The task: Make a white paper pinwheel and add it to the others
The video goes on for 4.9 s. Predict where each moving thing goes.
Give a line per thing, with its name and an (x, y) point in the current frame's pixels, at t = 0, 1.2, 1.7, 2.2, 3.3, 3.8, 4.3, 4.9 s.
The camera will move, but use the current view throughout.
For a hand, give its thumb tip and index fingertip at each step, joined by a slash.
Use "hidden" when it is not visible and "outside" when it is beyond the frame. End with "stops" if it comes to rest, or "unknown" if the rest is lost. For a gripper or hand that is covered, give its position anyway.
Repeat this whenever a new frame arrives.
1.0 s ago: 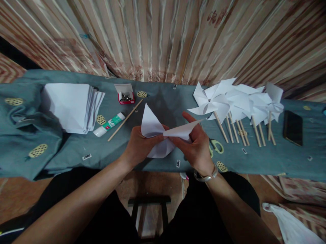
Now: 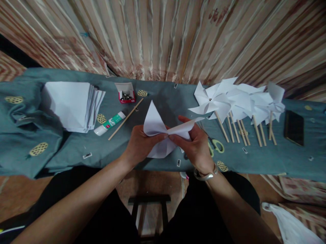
white paper pinwheel head: (166, 134) (165, 134) (162, 135) (164, 133) (170, 132) (174, 136) (171, 149) (179, 157)
wooden stick: (126, 119) (126, 119) (126, 119) (126, 119) (125, 112) (137, 117) (161, 133) (156, 149)
left hand: (172, 135)/(167, 131) (171, 137)/(167, 131) (168, 138)/(166, 132) (170, 138)/(166, 132) (133, 111)/(134, 108) (146, 118)/(147, 112) (168, 131)/(168, 131) (174, 143)/(174, 144)
right hand: (169, 135)/(177, 119) (168, 135)/(175, 121) (168, 135)/(174, 122) (168, 135)/(174, 122) (178, 135)/(181, 119) (178, 139)/(183, 123) (183, 146)/(185, 126) unknown

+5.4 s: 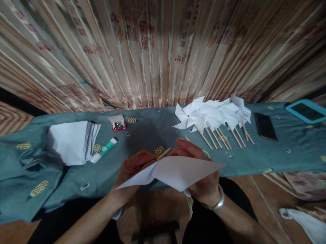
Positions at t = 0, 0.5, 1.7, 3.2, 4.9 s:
white paper pinwheel head: (164, 171) (164, 170) (168, 170) (161, 158) (159, 157)
wooden stick: (145, 168) (145, 166) (132, 167) (128, 167) (131, 166)
left hand: (161, 164)/(162, 162) (159, 163)/(161, 161) (148, 169)/(158, 158) (146, 160)/(154, 159) (148, 160)/(153, 157)
right hand: (172, 163)/(175, 142) (170, 166)/(172, 141) (170, 171)/(172, 144) (164, 155)/(159, 144) (164, 152)/(158, 142)

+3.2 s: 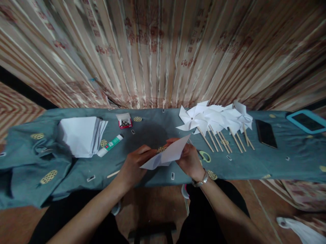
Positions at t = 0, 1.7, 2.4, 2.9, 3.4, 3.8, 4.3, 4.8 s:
white paper pinwheel head: (166, 157) (163, 156) (166, 146) (166, 139) (163, 130) stops
wooden stick: (137, 161) (138, 160) (145, 153) (149, 149) (150, 148) (148, 149) stops
left hand: (152, 157)/(159, 157) (152, 158)/(157, 155) (146, 153)/(151, 153) (147, 153)/(150, 152) (150, 154)/(152, 148) (151, 154)/(150, 148) (153, 154)/(152, 149) (155, 153)/(153, 149)
right hand: (168, 154)/(164, 143) (168, 151)/(163, 142) (170, 146)/(169, 135) (173, 141)/(174, 132) (178, 134)/(178, 135) (172, 140)/(170, 140) (164, 150)/(161, 148) (160, 163)/(154, 164)

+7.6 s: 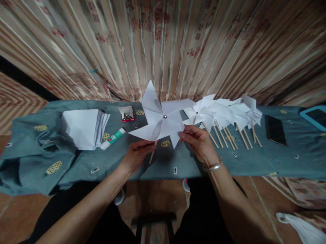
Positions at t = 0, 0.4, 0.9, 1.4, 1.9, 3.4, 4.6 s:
white paper pinwheel head: (165, 117) (163, 117) (165, 119) (164, 118) (167, 119) (168, 121) (172, 119)
wooden stick: (155, 144) (155, 143) (156, 143) (155, 144) (157, 145) (159, 145) (162, 145)
left hand: (158, 147)/(155, 142) (159, 146)/(158, 140) (160, 146)/(160, 145) (159, 147)/(155, 143) (161, 149)/(158, 145) (162, 148)/(163, 146) (167, 148)/(166, 153)
right hand: (179, 135)/(180, 129) (171, 138)/(171, 140) (162, 145)/(162, 148) (165, 154)/(162, 155) (186, 130)/(188, 125) (165, 142)/(164, 145) (152, 162)/(151, 167)

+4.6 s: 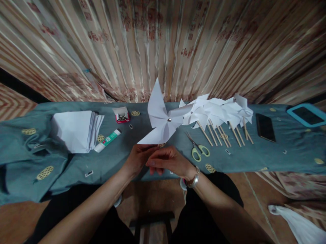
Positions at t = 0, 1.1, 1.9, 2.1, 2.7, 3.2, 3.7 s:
white paper pinwheel head: (167, 120) (163, 113) (159, 113) (160, 115) (173, 108) (179, 112) (178, 114)
wooden stick: (157, 146) (159, 141) (161, 142) (162, 143) (180, 132) (187, 133) (186, 134)
left hand: (162, 148)/(161, 153) (163, 144)/(160, 139) (165, 147)/(161, 140) (167, 148)/(163, 141) (166, 148)/(163, 143) (167, 150)/(164, 145) (168, 153)/(166, 148)
right hand: (147, 163)/(146, 168) (173, 154)/(172, 158) (162, 161)/(160, 158) (159, 163)/(158, 162) (182, 145)/(181, 149) (190, 143)/(189, 142) (188, 143)/(188, 141)

